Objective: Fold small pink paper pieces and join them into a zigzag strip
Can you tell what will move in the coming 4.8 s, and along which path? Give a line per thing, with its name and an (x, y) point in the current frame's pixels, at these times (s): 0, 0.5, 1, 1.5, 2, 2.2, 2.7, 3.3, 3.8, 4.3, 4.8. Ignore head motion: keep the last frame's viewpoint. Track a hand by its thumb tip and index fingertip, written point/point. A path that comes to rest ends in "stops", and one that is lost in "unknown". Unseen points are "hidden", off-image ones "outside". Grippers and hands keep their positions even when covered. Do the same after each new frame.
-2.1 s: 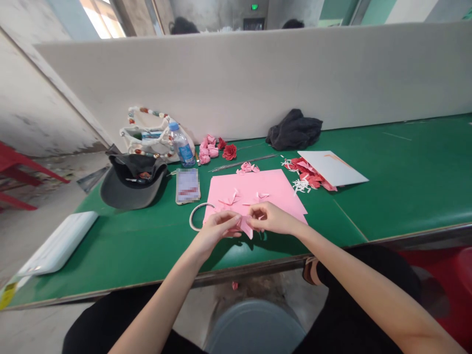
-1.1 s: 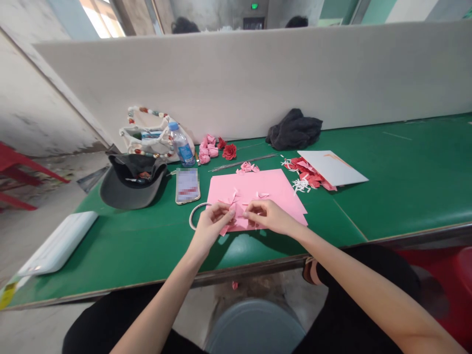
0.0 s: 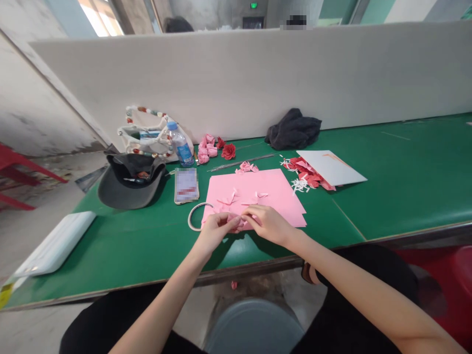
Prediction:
left hand: (243, 219)/(242, 223) (241, 218)/(242, 223) (241, 217)/(241, 223) (241, 217)/(240, 224) (241, 216)/(241, 222) (241, 216)/(240, 222) (241, 218)/(240, 224) (240, 217)/(242, 223) (238, 215)/(237, 222) (241, 218)/(238, 212) (241, 218)/(238, 212)
right hand: (245, 218)/(241, 222) (242, 217)/(240, 222) (244, 217)/(241, 221) (243, 217)/(241, 221) (242, 214)/(242, 218) (242, 217)/(240, 219) (245, 217)/(239, 220) (247, 216)/(242, 217) (257, 198)/(255, 200) (316, 178)/(310, 179) (246, 220)/(246, 219)

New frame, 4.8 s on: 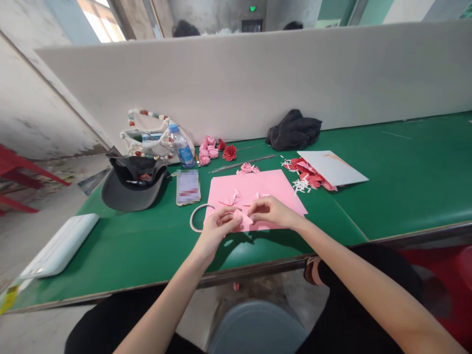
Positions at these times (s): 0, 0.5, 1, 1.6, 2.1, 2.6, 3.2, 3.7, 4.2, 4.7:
pink folded paper zigzag strip: (242, 221) (240, 221) (233, 223) (230, 221) (235, 221) stops
small folded pink paper piece: (252, 201) (252, 201) (252, 201) (253, 200) (242, 213) (241, 216) stops
left hand: (243, 219)/(240, 213) (243, 218)/(243, 217) (243, 221)/(239, 217) (240, 219)/(238, 210) (245, 218)/(245, 219) (246, 221)/(246, 219) (246, 222)/(246, 220) (246, 223)/(246, 222) (246, 223)/(246, 223) (246, 221)/(244, 218)
right hand: (248, 221)/(248, 220) (244, 225)/(246, 225) (257, 199)/(254, 194) (259, 196)/(256, 192) (245, 212)/(246, 213) (245, 214)/(242, 217) (245, 216)/(244, 217) (244, 217)/(243, 218) (245, 217)/(242, 219) (297, 172)/(294, 175)

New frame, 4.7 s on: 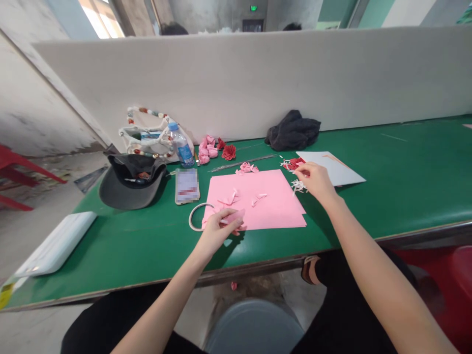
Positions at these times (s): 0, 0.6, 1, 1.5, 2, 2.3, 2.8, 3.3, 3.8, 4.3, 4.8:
left hand: (245, 220)/(243, 216) (243, 220)/(239, 215) (244, 221)/(241, 215) (244, 219)/(240, 213) (245, 222)/(241, 214) (245, 224)/(239, 211) (243, 218)/(238, 220) (245, 221)/(244, 225) stops
right hand: (295, 172)/(293, 175) (309, 172)/(301, 171) (309, 172)/(302, 171) (255, 206)/(252, 205) (245, 223)/(244, 218) (243, 217)/(243, 216) (243, 211)/(246, 210) (244, 214)/(240, 215) (243, 218)/(240, 220) stops

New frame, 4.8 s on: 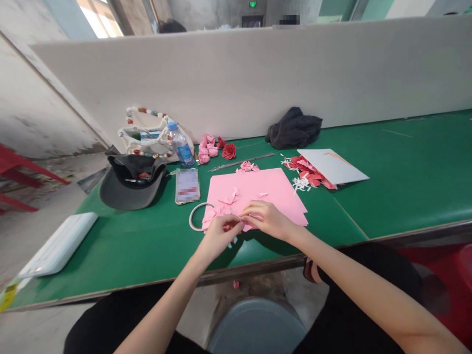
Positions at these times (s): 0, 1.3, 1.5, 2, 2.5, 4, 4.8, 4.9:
pink folded paper zigzag strip: (238, 223) (239, 223) (239, 223) (239, 223) (240, 224) (238, 225) (220, 222) (220, 222)
left hand: (245, 225)/(247, 227) (245, 223)/(244, 229) (244, 223)/(244, 227) (244, 223)/(244, 228) (245, 223)/(245, 228) (243, 225)/(242, 232) (216, 182)/(218, 188) unknown
right hand: (242, 219)/(241, 223) (242, 217)/(243, 220) (240, 218)/(242, 220) (244, 217)/(240, 220) (243, 218)/(240, 222) (243, 223)/(241, 225) (264, 192)/(261, 193) (265, 190)/(262, 192)

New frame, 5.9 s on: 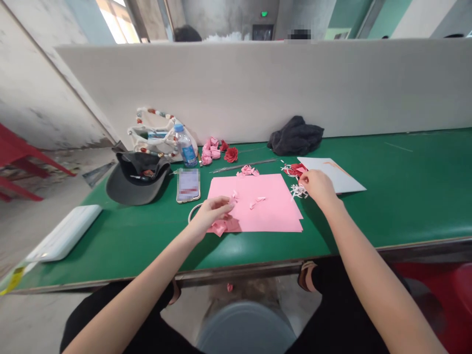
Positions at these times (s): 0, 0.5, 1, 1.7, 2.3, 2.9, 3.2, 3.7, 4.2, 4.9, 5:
small folded pink paper piece: (257, 202) (257, 202) (257, 202) (257, 202) (257, 202) (257, 202) (256, 203) (236, 217) (234, 220) stops
left hand: (236, 206)/(235, 205) (233, 219)/(236, 212) (234, 219)/(239, 216) (235, 223)/(238, 225) (234, 221)/(232, 218) (221, 212)/(222, 210) (220, 208)/(222, 209) (239, 220)/(240, 221) (238, 223)/(239, 226) stops
right hand: (304, 181)/(301, 183) (300, 182)/(296, 177) (254, 203)/(250, 203) (278, 180)/(278, 182) (307, 186)/(300, 186) (286, 185)/(281, 184) (259, 200)/(259, 200) (240, 217)/(241, 216) (240, 219)/(239, 223) stops

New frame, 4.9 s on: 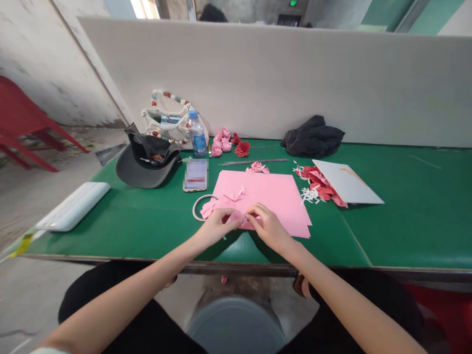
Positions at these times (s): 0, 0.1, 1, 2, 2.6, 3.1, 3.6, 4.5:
pink folded paper zigzag strip: (237, 219) (238, 219) (236, 218) (237, 216) (248, 222) (245, 221) stops
left hand: (245, 221)/(243, 227) (246, 220)/(244, 226) (246, 219)/(242, 224) (249, 217)/(245, 210) (250, 222)/(249, 214) (252, 230)/(252, 212) (250, 222)/(253, 213) (251, 224)/(245, 220)
right hand: (248, 217)/(246, 220) (249, 216)/(247, 220) (291, 188)/(289, 191) (319, 183)/(312, 179) (256, 222)/(254, 219) (252, 219)/(253, 219) (250, 219)/(251, 221) (254, 219)/(254, 216)

